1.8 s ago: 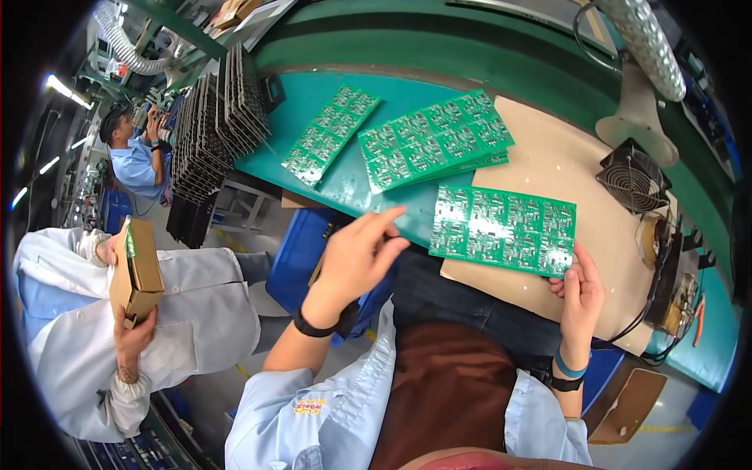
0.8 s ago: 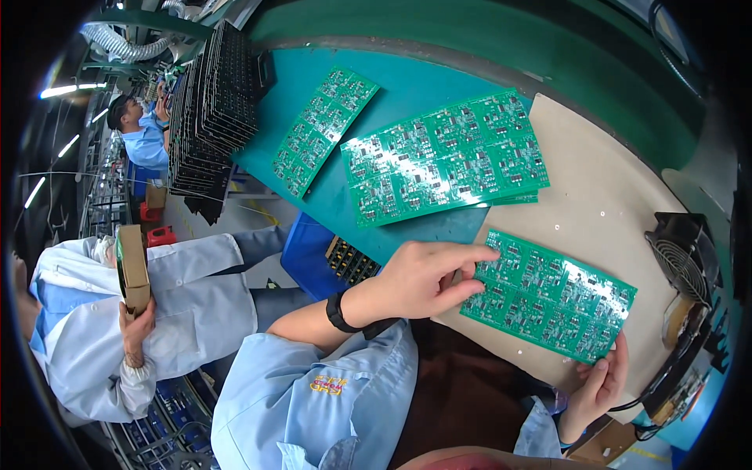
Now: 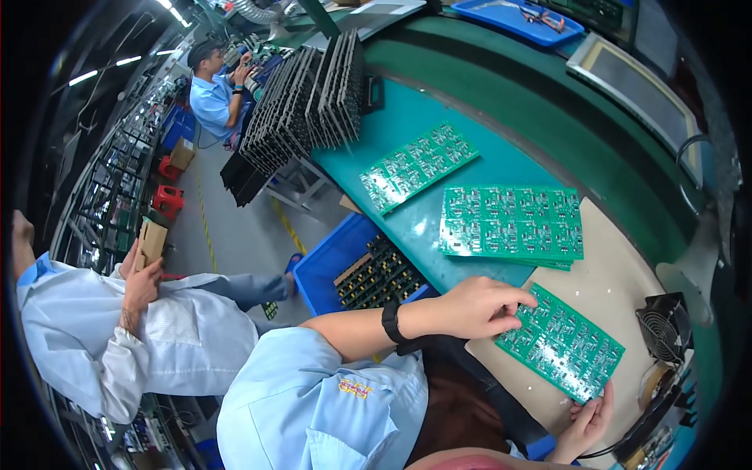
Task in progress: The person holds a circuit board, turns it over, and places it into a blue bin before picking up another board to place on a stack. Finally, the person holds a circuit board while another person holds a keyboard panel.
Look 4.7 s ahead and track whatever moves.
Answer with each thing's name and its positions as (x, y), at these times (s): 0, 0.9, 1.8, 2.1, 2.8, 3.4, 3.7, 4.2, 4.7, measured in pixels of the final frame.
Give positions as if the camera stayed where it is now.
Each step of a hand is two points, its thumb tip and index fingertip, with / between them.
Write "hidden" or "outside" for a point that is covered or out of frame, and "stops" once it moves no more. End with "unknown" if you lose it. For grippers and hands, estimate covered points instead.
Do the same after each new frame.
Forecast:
left hand: (517, 322)/(534, 304) (521, 316)/(532, 288) (505, 311)/(527, 278) (504, 307)/(527, 278) (505, 307)/(527, 279) (503, 317)/(528, 281) (505, 318)/(531, 280) (505, 317)/(529, 280) (502, 323)/(529, 279)

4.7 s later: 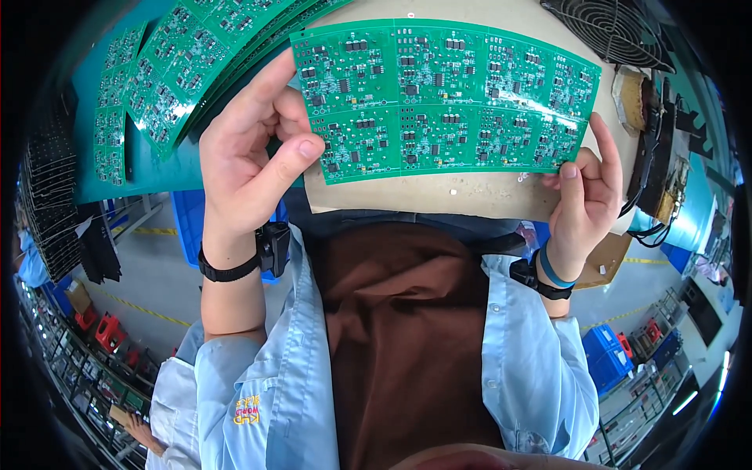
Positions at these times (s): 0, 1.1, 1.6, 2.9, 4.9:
green circuit board panel: (447, 103) (453, 107) (457, 102) (464, 81) (537, 98)
left hand: (318, 141)/(296, 50) (313, 143)/(287, 57) (311, 138)/(294, 53) (272, 222)/(271, 218) (232, 206)/(227, 199)
right hand: (568, 159)/(591, 119) (565, 161)/(591, 122) (561, 163)/(582, 119) (562, 129)/(563, 99) (590, 140)/(587, 111)

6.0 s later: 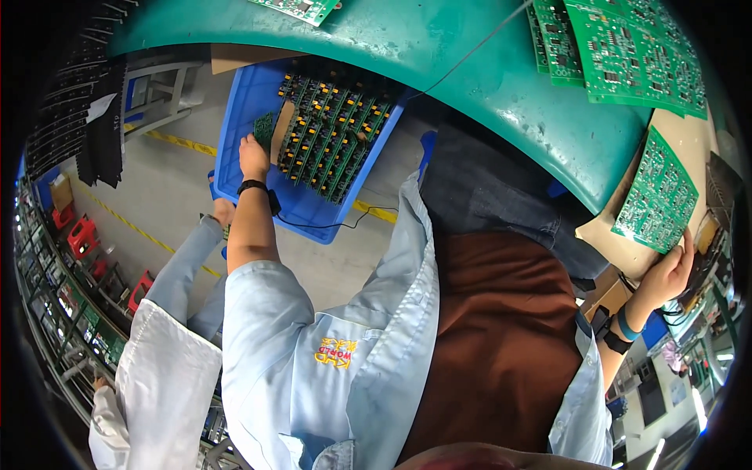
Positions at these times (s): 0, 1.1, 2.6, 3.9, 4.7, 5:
green circuit board panel: (658, 194) (650, 182) (693, 240) stops
green circuit board panel: (264, 129) (569, 220) (645, 279) (616, 225) (652, 261) (652, 258)
left hand: (258, 145)/(252, 134) (507, 252)/(574, 147) (618, 309)/(613, 148) (626, 303)/(623, 154) (624, 290)/(613, 144) (621, 284)/(612, 141)
right hand: (680, 247)/(685, 230) (665, 247)/(679, 233) (659, 320)/(667, 279) unknown

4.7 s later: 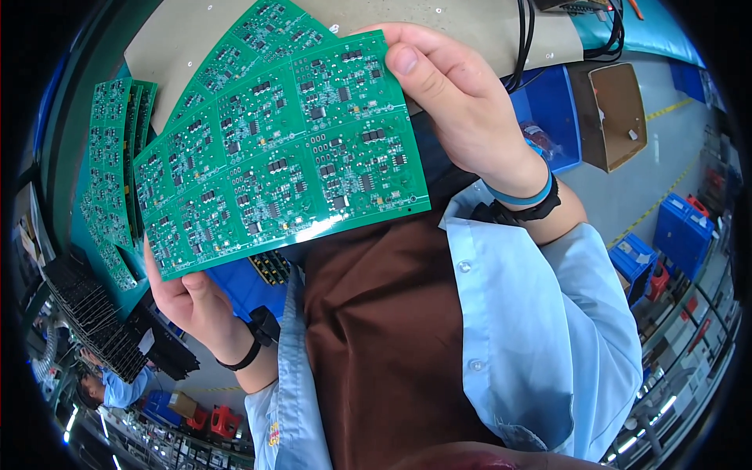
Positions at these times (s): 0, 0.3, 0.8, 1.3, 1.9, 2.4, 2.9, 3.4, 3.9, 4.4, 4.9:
green circuit board panel: (273, 147) (274, 142) (272, 139) (247, 150) (237, 162) (243, 155) (251, 149) (259, 147) stops
right hand: (394, 54)/(342, 48) (392, 48)/(346, 43) (389, 63)/(335, 42) (390, 34)/(347, 30) (399, 50)/(344, 32) (419, 58)/(363, 35) (430, 54)/(371, 34) (411, 38)/(373, 25) (408, 41)/(371, 32) stops

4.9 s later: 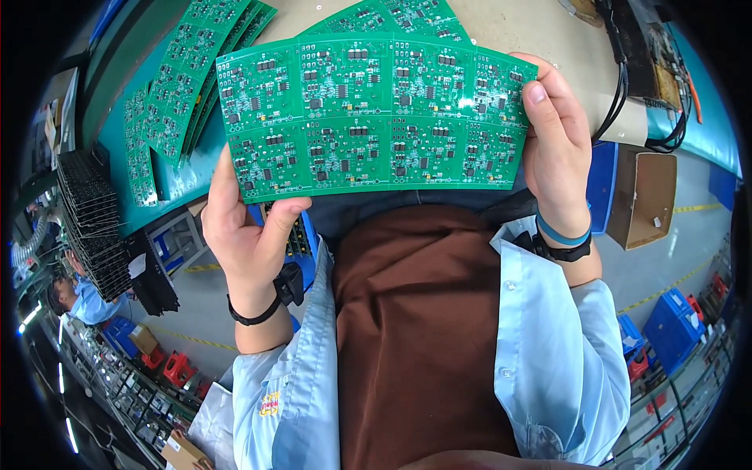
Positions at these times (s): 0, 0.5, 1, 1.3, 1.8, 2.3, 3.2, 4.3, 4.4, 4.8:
green circuit board panel: (382, 117) (382, 126) (375, 122) (356, 103) (390, 83) (459, 53) (463, 66) (461, 73) stops
stack of green circuit board panels: (194, 68) (194, 68) (194, 68) (194, 68) (194, 68) (194, 68) (194, 68) (194, 68) (194, 68) (208, 74)
left hand: (310, 193)/(245, 133) (310, 200)/(244, 138) (313, 197)/(247, 139) (312, 194)/(237, 131) (329, 193)/(244, 124) (297, 126)/(217, 47) (248, 91)/(214, 6) (238, 101)/(205, 16) (243, 102)/(204, 16) (245, 111)/(201, 27)
right hand: (535, 83)/(505, 59) (536, 88)/(505, 66) (532, 92)/(508, 63) (546, 117)/(534, 44) (555, 61)/(523, 22) (576, 55)/(554, 27) (563, 52)/(542, 29) (564, 53)/(540, 28) (566, 53)/(542, 27) (571, 51)/(545, 29)

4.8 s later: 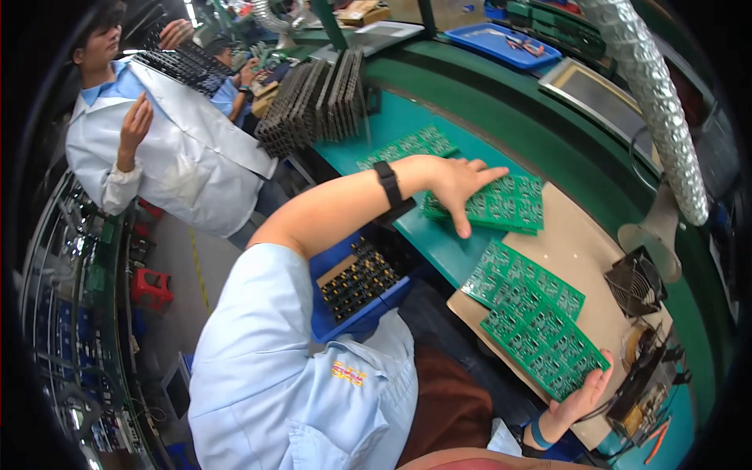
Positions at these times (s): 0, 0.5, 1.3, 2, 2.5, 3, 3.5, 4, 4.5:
stack of green circuit board panels: (488, 202) (483, 199) (484, 208) (482, 211) (478, 215) (475, 211) (470, 205) (416, 138) (400, 142)
left hand: (462, 231)/(503, 167) (478, 211)/(494, 169) (476, 223)/(492, 171) (477, 219)/(487, 174) (476, 226)/(498, 174) (475, 220)/(493, 171) (472, 213)/(486, 168) (413, 142)/(415, 109) (397, 138)/(405, 127)

